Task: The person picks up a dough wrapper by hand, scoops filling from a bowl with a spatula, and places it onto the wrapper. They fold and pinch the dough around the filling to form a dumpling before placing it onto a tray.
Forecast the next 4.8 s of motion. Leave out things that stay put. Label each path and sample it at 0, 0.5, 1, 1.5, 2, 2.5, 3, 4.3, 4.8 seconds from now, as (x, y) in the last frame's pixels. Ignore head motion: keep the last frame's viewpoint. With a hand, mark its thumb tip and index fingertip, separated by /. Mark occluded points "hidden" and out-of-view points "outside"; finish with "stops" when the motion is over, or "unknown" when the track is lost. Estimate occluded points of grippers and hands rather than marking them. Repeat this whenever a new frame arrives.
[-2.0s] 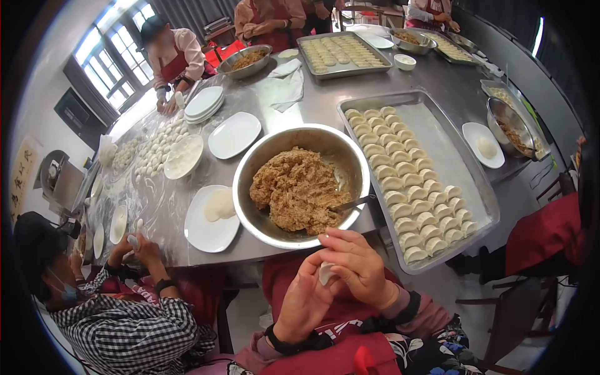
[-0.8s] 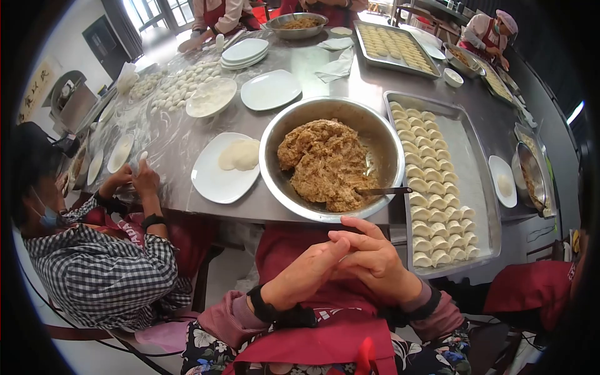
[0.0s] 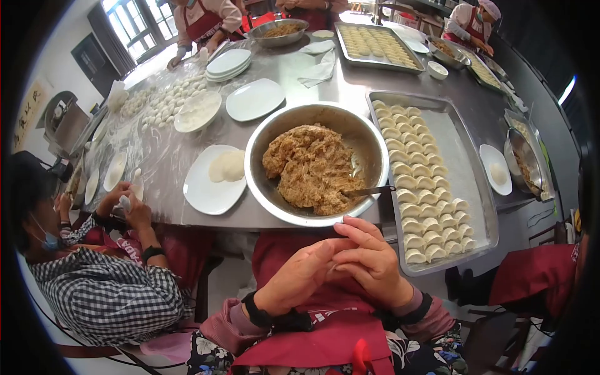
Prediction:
folded dumpling: (331, 269) (361, 256) (366, 258) (469, 185) (459, 188) stops
left hand: (330, 241)/(356, 243) (324, 235)/(364, 235) (329, 234)/(365, 230) (306, 222)/(336, 206) (258, 206)/(279, 193) (231, 207)/(249, 194) (193, 189)/(202, 179) (235, 162)/(231, 154) (235, 162)/(231, 156)
right hand: (341, 265)/(339, 255) (361, 257)/(361, 236) (362, 262)/(368, 236) (464, 192)/(466, 178) (461, 188)/(461, 183) (463, 191)/(460, 186) (461, 193)/(458, 189) (442, 251)/(441, 238) (427, 262)/(426, 250)

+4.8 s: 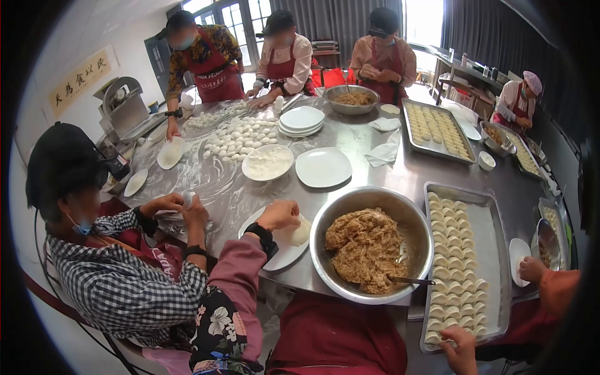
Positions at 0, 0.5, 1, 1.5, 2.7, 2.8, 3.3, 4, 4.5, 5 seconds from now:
round dough wrapper: (300, 231) (296, 233) (287, 231) (268, 246) (268, 246) (268, 246) (268, 246) (274, 235) (275, 255) (282, 251)
small pile of dough wrappers: (297, 234) (297, 234) (279, 237) (262, 251) (265, 247) (266, 248) (266, 248) (278, 237) (276, 245) (276, 245)
left hand: (296, 223)/(293, 216) (294, 227)/(292, 218) (282, 230)/(278, 226) (254, 248)/(252, 236) (262, 252)/(249, 243) (265, 253)/(250, 243) (260, 249)/(252, 239) (272, 239)/(276, 232) (255, 245)/(256, 236) (277, 255)/(277, 247)
right hand: (444, 343)/(445, 333) (428, 347)/(429, 336) (428, 347)/(430, 336) (418, 344)/(419, 335) (407, 350)/(410, 340) (405, 350)/(409, 339) (410, 351)/(413, 340) (412, 352)/(416, 341) (410, 351)/(414, 340) (404, 351)/(407, 340)

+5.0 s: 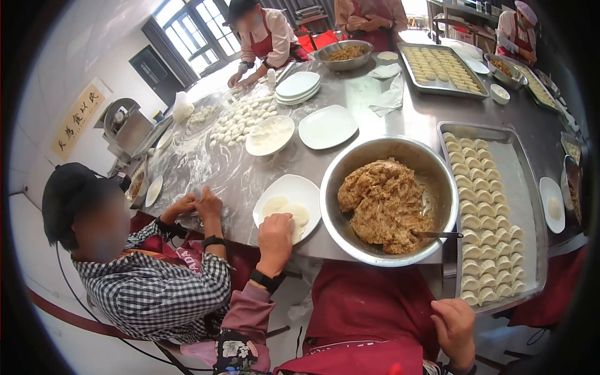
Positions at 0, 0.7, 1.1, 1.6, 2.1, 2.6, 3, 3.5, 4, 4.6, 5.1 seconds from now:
round dough wrapper: (296, 222) (291, 223) (289, 228) (289, 221) (276, 210) (378, 269) (372, 282) (337, 245) (304, 241) (301, 247) (305, 255)
metal spatula: (438, 234) (438, 234) (438, 234) (438, 234) (438, 234) (438, 234) (438, 234) (438, 234) (420, 236) (433, 207) (435, 211)
left hand: (291, 228)/(290, 218) (299, 239)/(297, 236) (293, 247)/(292, 239) (279, 215)/(281, 212) (263, 210)/(264, 202) (374, 257)/(379, 235) (336, 252)/(379, 238) (317, 237)/(329, 220) (286, 239)/(299, 225) (278, 246)/(295, 231) (282, 252)/(301, 239)

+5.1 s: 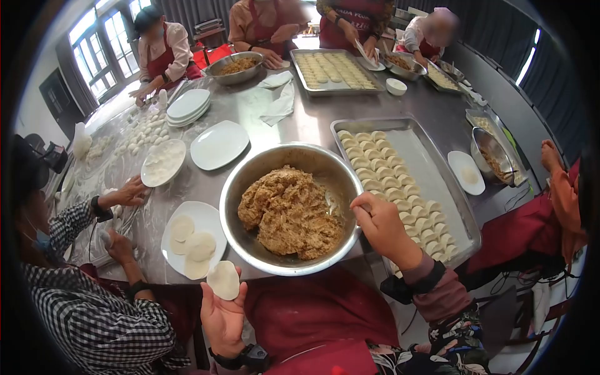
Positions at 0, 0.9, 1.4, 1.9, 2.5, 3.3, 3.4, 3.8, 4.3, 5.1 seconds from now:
round dough wrapper: (223, 280) (227, 272) (276, 257) (262, 259) (265, 263) (226, 272) (227, 273) (233, 275) (239, 275) (251, 274)
metal spatula: (340, 208) (347, 222) (302, 271) (311, 272) (294, 271) (341, 211) (337, 217) (332, 231) (297, 271) (274, 296)
left hand: (200, 284)/(214, 266) (200, 278)/(217, 254) (232, 260)/(273, 236) (222, 261)/(261, 240) (228, 263)/(261, 245) (191, 280)/(216, 257) (192, 280)/(217, 258) (197, 282)/(221, 259) unknown
right hand: (357, 210)/(355, 208) (373, 213)/(363, 212) (334, 303)/(323, 299) (347, 293)/(338, 284) (348, 274)/(337, 269) (357, 219)/(354, 214) (350, 224)/(348, 218) (350, 232)/(345, 228) (351, 279)/(340, 273) (313, 320)/(298, 318)

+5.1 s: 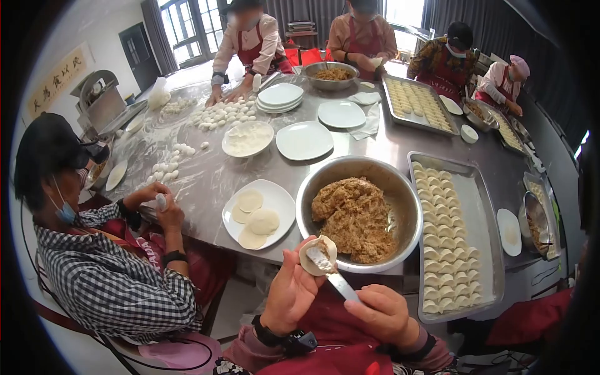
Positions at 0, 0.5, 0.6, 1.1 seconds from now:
metal spatula: (336, 278) (339, 269) (331, 278) (390, 252)
right hand: (357, 311)/(350, 302) (358, 310)/(353, 302) (354, 312)/(348, 305) (411, 260)/(409, 258)

